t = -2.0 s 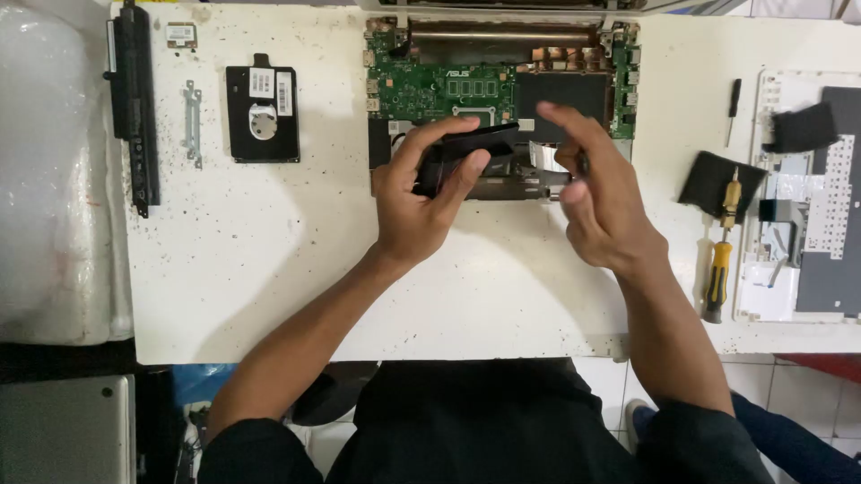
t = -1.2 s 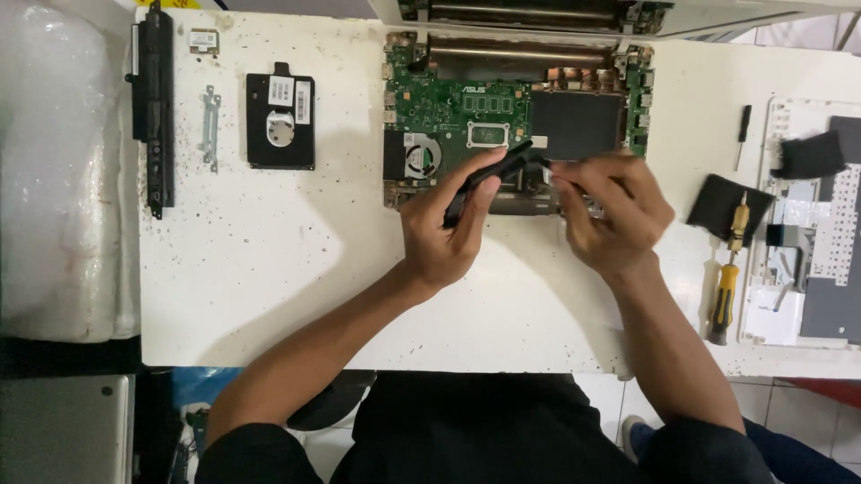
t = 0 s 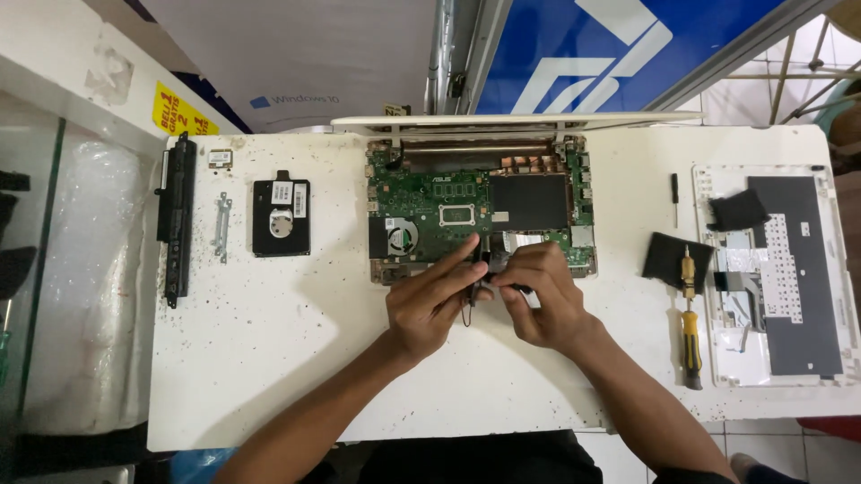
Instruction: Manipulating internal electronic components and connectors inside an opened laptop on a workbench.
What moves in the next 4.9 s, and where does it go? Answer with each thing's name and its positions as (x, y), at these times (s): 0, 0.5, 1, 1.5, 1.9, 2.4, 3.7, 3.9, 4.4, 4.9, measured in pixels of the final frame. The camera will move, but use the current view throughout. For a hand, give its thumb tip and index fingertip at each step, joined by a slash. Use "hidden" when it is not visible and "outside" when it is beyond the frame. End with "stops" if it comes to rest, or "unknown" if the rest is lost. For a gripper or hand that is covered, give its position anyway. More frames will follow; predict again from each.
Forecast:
left hand: (482, 283)/(482, 266) (476, 278)/(470, 251) (474, 280)/(468, 255) (477, 275)/(481, 252) (464, 271)/(478, 256) (464, 269)/(480, 257) (462, 271)/(482, 254) (463, 272)/(483, 257) (475, 275)/(486, 254) (468, 272)/(484, 250)
right hand: (507, 290)/(497, 279) (521, 285)/(507, 278) (514, 289)/(496, 294) (515, 296)/(493, 280) (490, 312)/(487, 287) (490, 299)/(496, 282) (487, 270)/(492, 267) (484, 272)/(489, 269) stops

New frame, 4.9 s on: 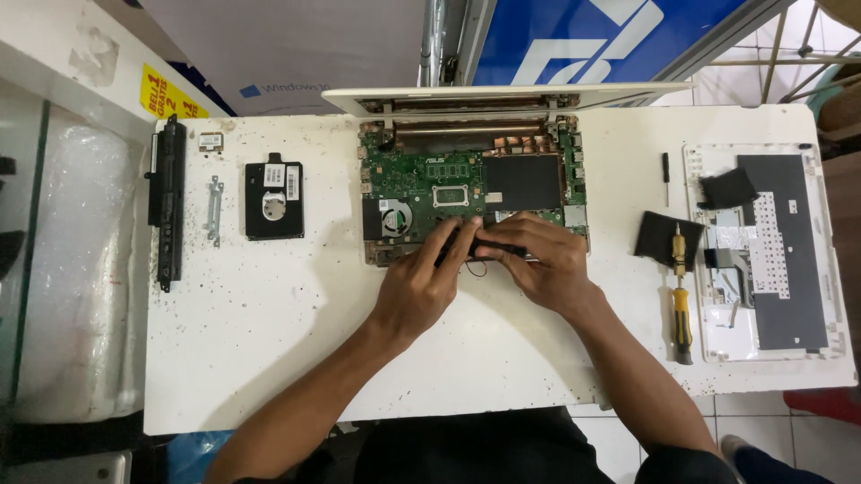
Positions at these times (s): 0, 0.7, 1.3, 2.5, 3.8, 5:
black plastic speaker module with wire: (457, 239) (459, 237) (470, 250) (474, 272) (469, 279) (489, 301)
slim black hand tool: (502, 246) (509, 232) (503, 244) (516, 272) (507, 269) (521, 300)
left hand: (461, 247)/(477, 224) (457, 246)/(473, 221) (472, 253)/(476, 225) (484, 271)/(484, 245) (485, 270)/(486, 253) (503, 304)/(504, 282)
right hand: (479, 246)/(476, 237) (495, 233)/(485, 231) (489, 239)/(493, 234) (489, 270)/(508, 270) (490, 277)/(495, 265) (702, 213)/(708, 183)

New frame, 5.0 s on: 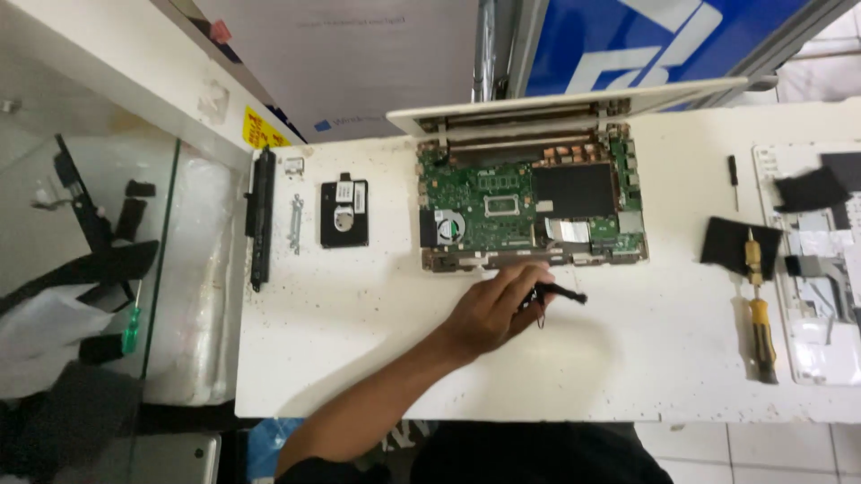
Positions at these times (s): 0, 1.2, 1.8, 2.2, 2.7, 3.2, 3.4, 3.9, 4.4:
black plastic speaker module with wire: (533, 294) (530, 287) (525, 288) (531, 289) (518, 257) (518, 245) (520, 244) (525, 253) (527, 253)
slim black hand tool: (565, 293) (560, 286) (557, 287) (561, 283) (555, 255) (563, 224) (557, 233) (557, 248) (561, 250)
left hand: (547, 298)/(547, 276) (544, 285)/(545, 265) (543, 287)/(541, 264) (544, 292)/(545, 266) (531, 260)/(531, 231) (527, 255)/(528, 221) (525, 255)/(526, 219) (528, 258)/(532, 224) (530, 260)/(535, 227)
right hand: (771, 211)/(777, 179) (835, 324)/(838, 276) (550, 302)/(556, 280) (546, 281)/(549, 272) (548, 251)/(547, 247) (556, 231)/(551, 223) (547, 239)/(542, 230) (547, 251)/(542, 243) (548, 258)/(542, 250)

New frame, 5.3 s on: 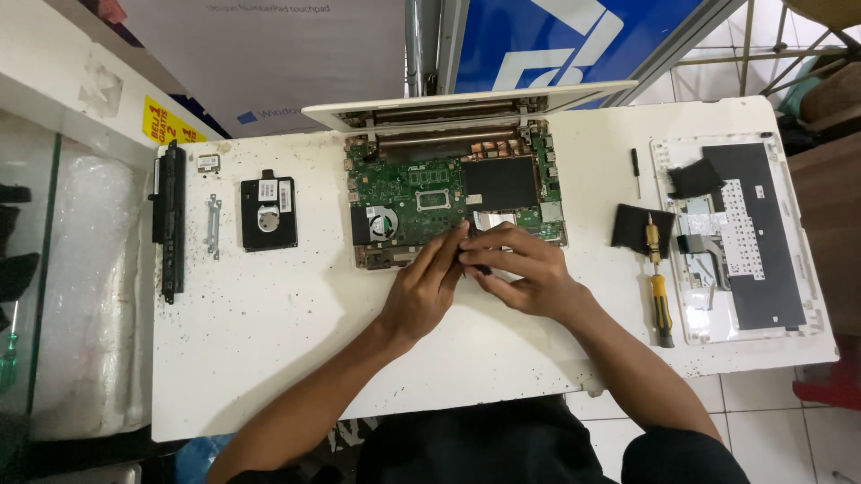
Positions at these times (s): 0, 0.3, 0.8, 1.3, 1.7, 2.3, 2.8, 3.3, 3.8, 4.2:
slim black hand tool: (482, 266) (491, 268) (499, 252) (496, 245) (501, 254) (507, 248) (495, 247) (500, 243) (496, 251) (503, 243)
right hand: (472, 264)/(466, 260) (475, 265)/(471, 261) (486, 254)/(480, 250) (480, 250)/(475, 246) (484, 258)/(478, 255) (495, 246)/(488, 245) (479, 241)/(476, 239) (484, 243)/(481, 239) (480, 249)/(474, 243) (488, 243)/(490, 236)

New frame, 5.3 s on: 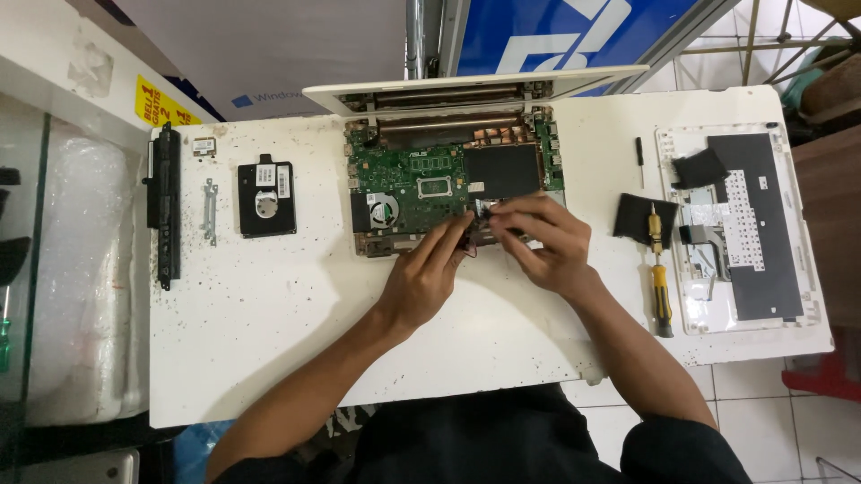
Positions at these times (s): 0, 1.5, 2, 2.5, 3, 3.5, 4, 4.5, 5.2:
right hand: (494, 229)/(494, 225) (484, 238)/(482, 232) (490, 239)/(487, 231) (494, 237)/(490, 229) (487, 241)/(484, 232) (495, 237)/(491, 232) (493, 233)/(489, 229) (489, 246)/(483, 241) (488, 237)/(485, 234)

